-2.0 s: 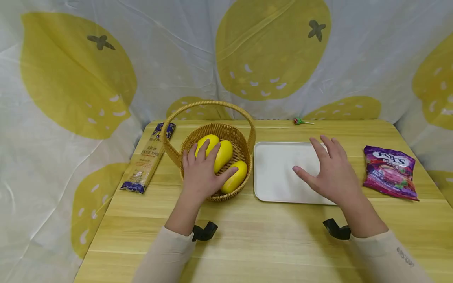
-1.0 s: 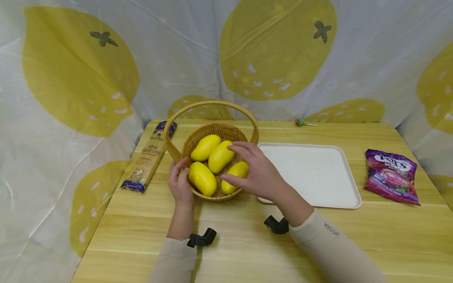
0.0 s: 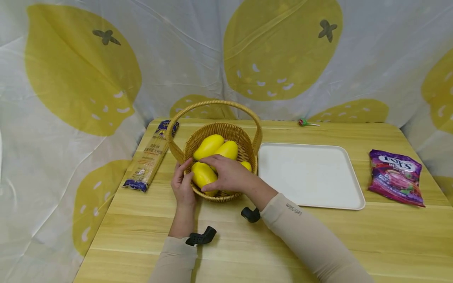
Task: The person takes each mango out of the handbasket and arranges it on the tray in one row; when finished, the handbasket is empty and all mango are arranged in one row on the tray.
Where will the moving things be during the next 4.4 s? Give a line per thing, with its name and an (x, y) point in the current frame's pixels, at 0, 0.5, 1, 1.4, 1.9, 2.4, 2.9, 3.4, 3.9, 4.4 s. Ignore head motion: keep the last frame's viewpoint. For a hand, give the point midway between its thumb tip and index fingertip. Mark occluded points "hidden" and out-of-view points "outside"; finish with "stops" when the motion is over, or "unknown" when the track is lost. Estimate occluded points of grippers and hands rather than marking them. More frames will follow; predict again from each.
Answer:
yellow mango: (205, 178) (204, 178) (204, 178) (204, 177) (204, 178) (209, 167) (228, 154) (246, 160) (261, 173) (290, 147)
right hand: (196, 175) (195, 175) (194, 175) (194, 176) (194, 178) (201, 168) (221, 152) (234, 159) (251, 173) (291, 137)

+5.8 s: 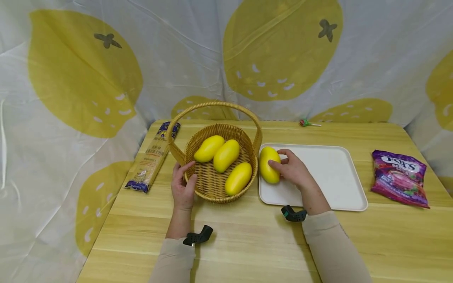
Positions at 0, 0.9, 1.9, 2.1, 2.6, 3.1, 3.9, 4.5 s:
right hand: (269, 158) (268, 159) (269, 159) (269, 160) (270, 160) (269, 160) (259, 171) (223, 182)

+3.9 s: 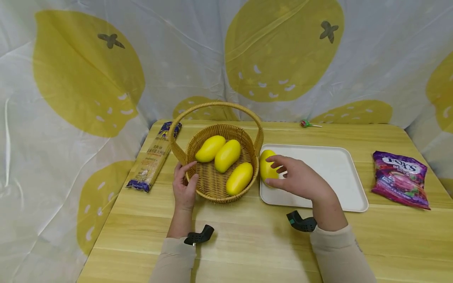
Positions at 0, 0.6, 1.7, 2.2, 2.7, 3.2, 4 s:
yellow mango: (239, 178) (237, 180) (235, 181) (234, 182) (232, 180) (233, 173) (255, 181)
right hand: (260, 171) (224, 182) (227, 185) (228, 185) (226, 182) (226, 174) (247, 183)

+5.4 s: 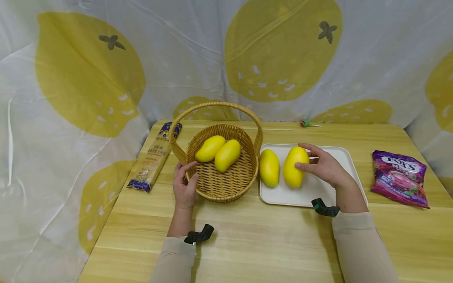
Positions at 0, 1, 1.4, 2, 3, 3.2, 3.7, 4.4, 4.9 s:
right hand: (292, 154) (289, 159) (290, 159) (291, 159) (276, 163) (256, 170) (221, 149) (217, 149) (217, 151)

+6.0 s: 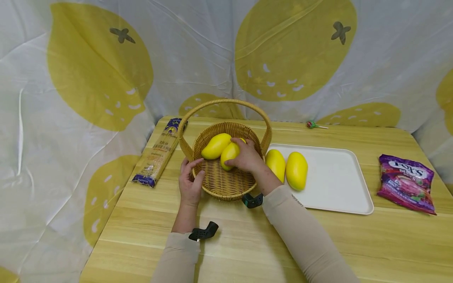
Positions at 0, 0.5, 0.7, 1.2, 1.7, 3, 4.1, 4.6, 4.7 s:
yellow mango: (231, 155) (230, 154) (230, 151) (230, 148) (233, 161) (280, 176) (318, 163) (323, 167) (324, 168)
right hand: (223, 150) (223, 148) (223, 145) (222, 143) (225, 148) (271, 169) (316, 151) (321, 156) (321, 157)

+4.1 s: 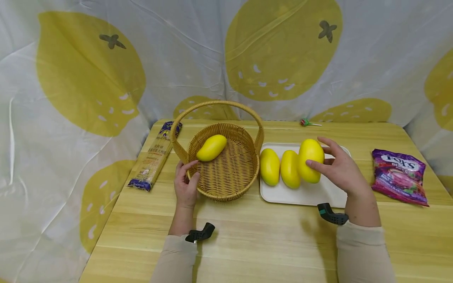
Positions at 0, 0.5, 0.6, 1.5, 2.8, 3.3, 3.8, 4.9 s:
yellow mango: (311, 160) (317, 164) (317, 165) (313, 170) stops
right hand: (308, 148) (314, 154) (314, 154) (311, 160) (311, 160) (311, 161) (312, 160) (255, 163)

